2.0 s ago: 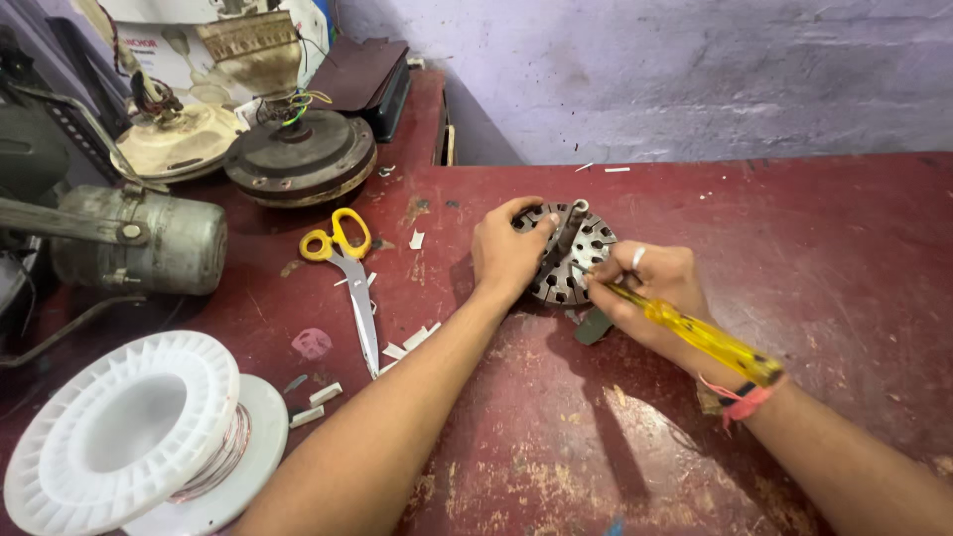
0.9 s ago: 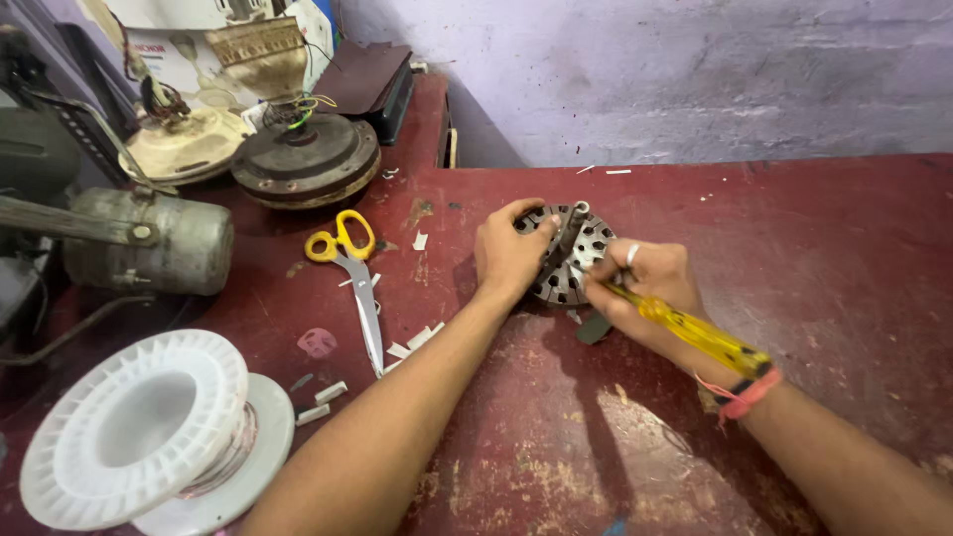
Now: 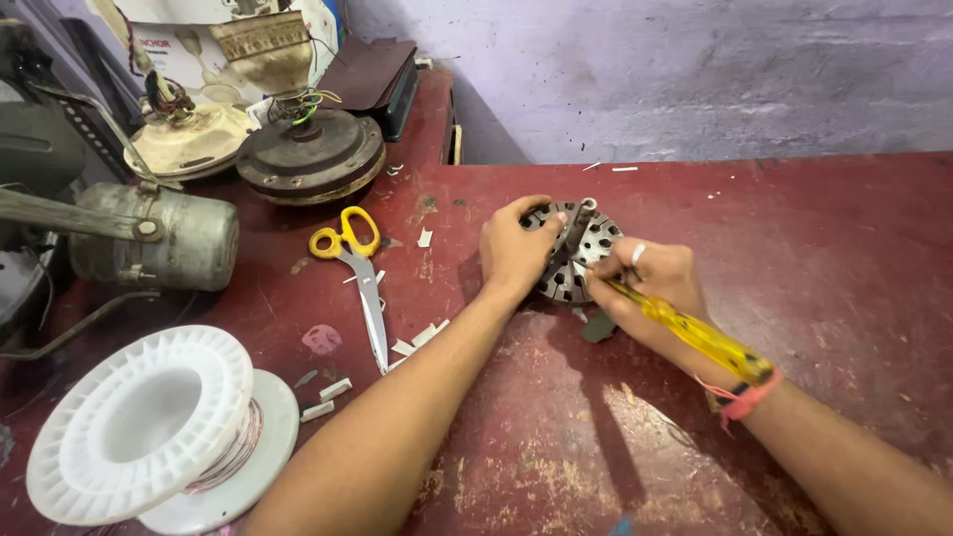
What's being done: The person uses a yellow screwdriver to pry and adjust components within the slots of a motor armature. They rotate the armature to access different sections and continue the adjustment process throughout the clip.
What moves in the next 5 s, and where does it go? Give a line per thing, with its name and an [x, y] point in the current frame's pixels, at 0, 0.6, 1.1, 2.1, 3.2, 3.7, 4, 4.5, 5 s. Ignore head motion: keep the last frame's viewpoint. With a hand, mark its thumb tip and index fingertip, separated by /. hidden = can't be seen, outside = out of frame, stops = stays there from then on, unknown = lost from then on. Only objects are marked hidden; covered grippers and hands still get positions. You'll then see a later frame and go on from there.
yellow screwdriver: [675, 322] [683, 333] [676, 331] [689, 349] [677, 335] [681, 360] [682, 365] [672, 350] [672, 339]
right hand: [596, 277]/[606, 277] [590, 286]/[601, 286] [590, 282]/[604, 288] [595, 300]/[608, 298] [600, 289]/[612, 297] [591, 300]/[602, 306] stops

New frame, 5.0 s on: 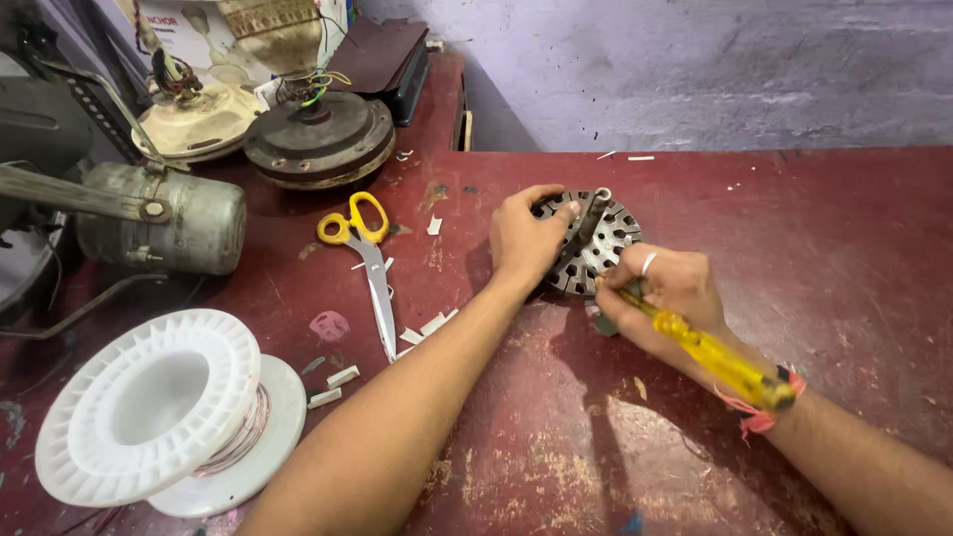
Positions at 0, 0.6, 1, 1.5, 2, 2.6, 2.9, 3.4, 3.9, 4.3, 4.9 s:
yellow screwdriver: [689, 337] [688, 351] [689, 367] [698, 358] [717, 325] [730, 236] [736, 237] [770, 248] [762, 309] [761, 362] [744, 365]
left hand: [575, 205]/[560, 190] [575, 206]/[560, 190] [575, 205]/[559, 190] [576, 206]/[561, 191] [575, 206]/[560, 190] [574, 206]/[557, 191] [575, 206]/[556, 191] [577, 203]/[546, 198] [586, 228]/[593, 185] [623, 244]/[596, 190] [622, 248]/[593, 195]
right hand: [605, 289]/[619, 296] [601, 292]/[613, 304] [595, 296]/[608, 309] [600, 295]/[612, 310] [610, 291]/[615, 300] [614, 271]/[609, 273] [616, 267]/[613, 275] [635, 259]/[632, 265] [643, 272]/[642, 266] [661, 298]/[654, 287] [654, 302]/[648, 286]

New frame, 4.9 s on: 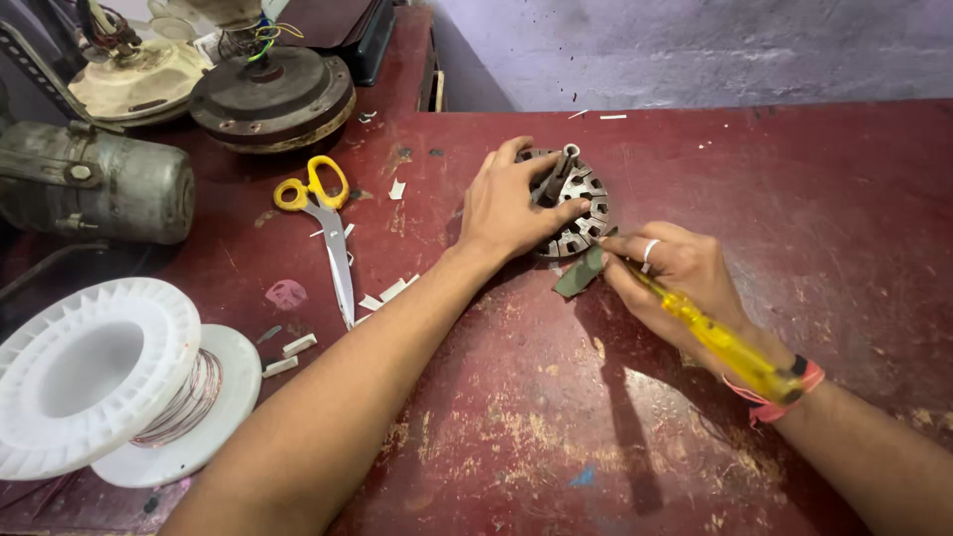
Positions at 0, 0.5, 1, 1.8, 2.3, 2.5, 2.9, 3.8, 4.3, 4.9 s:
yellow screwdriver: [694, 317] [685, 317] [683, 318] [679, 309] [680, 301] [687, 310] [674, 303] [686, 310] [693, 310] [683, 299]
right hand: [611, 259]/[605, 243] [603, 257]/[606, 251] [601, 253]/[600, 255] [600, 248]/[600, 253] [599, 240]/[603, 250] [601, 243]/[601, 250] [598, 242]/[596, 250] [604, 246]/[605, 251] [608, 246]/[608, 252] [606, 238]/[609, 247]

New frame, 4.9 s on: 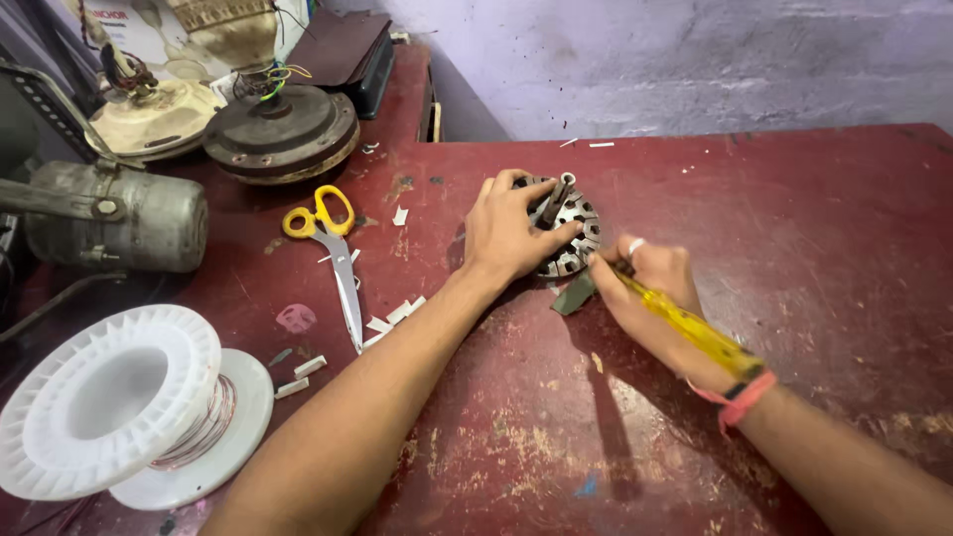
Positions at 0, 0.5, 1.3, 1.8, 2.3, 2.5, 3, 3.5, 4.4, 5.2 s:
yellow screwdriver: [673, 314] [678, 318] [670, 326] [669, 334] [677, 297] [734, 264] [758, 182] [683, 158] [667, 157] [657, 159]
right hand: [597, 258]/[601, 266] [595, 263]/[600, 268] [590, 266]/[595, 279] [588, 266]/[590, 269] [600, 255]/[595, 257] [625, 230]/[628, 228] [640, 192]/[629, 194] [597, 229]/[599, 232] [589, 223]/[592, 227] [595, 231]/[589, 233]

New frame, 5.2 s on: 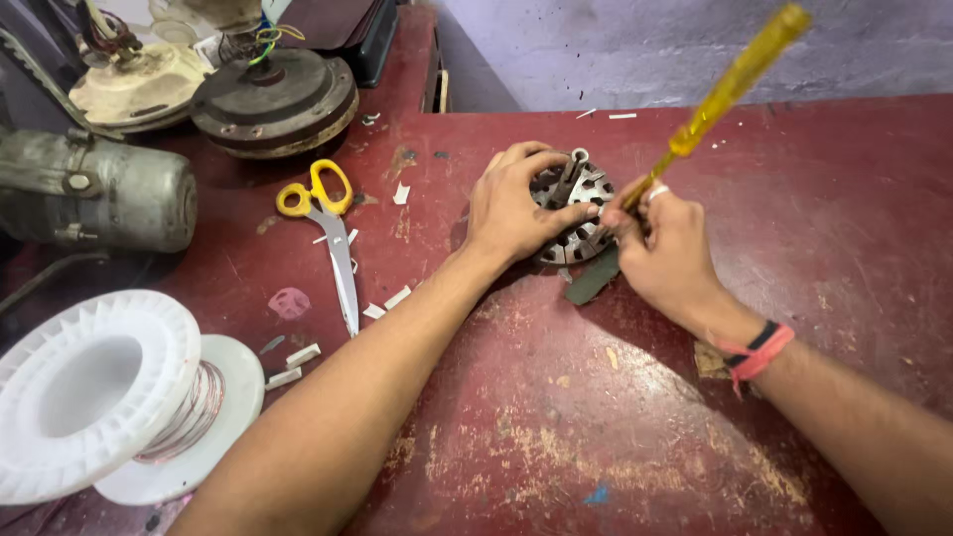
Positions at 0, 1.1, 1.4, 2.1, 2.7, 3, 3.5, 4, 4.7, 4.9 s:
yellow screwdriver: [695, 128] [687, 104] [687, 112] [690, 137] [686, 134] [685, 131] [687, 149] [697, 124] stops
right hand: [619, 211]/[612, 213] [619, 202]/[614, 204] [614, 204]/[611, 206] [616, 211]/[609, 210] [622, 214]/[610, 209] [621, 217]/[607, 215] [614, 218]/[604, 218] [598, 211]/[614, 214] [607, 202]/[621, 206] [610, 201]/[621, 203]

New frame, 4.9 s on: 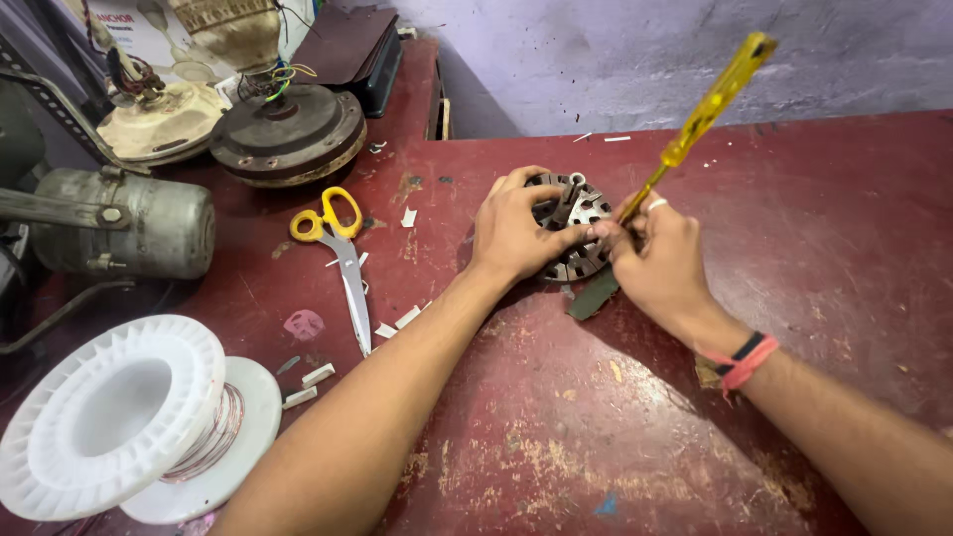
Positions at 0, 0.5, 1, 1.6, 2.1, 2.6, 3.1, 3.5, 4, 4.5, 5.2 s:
yellow screwdriver: [685, 141] [687, 143] [684, 144] [685, 132] [674, 134] [670, 142] [671, 157] [657, 149] [669, 164] [667, 153] [662, 159]

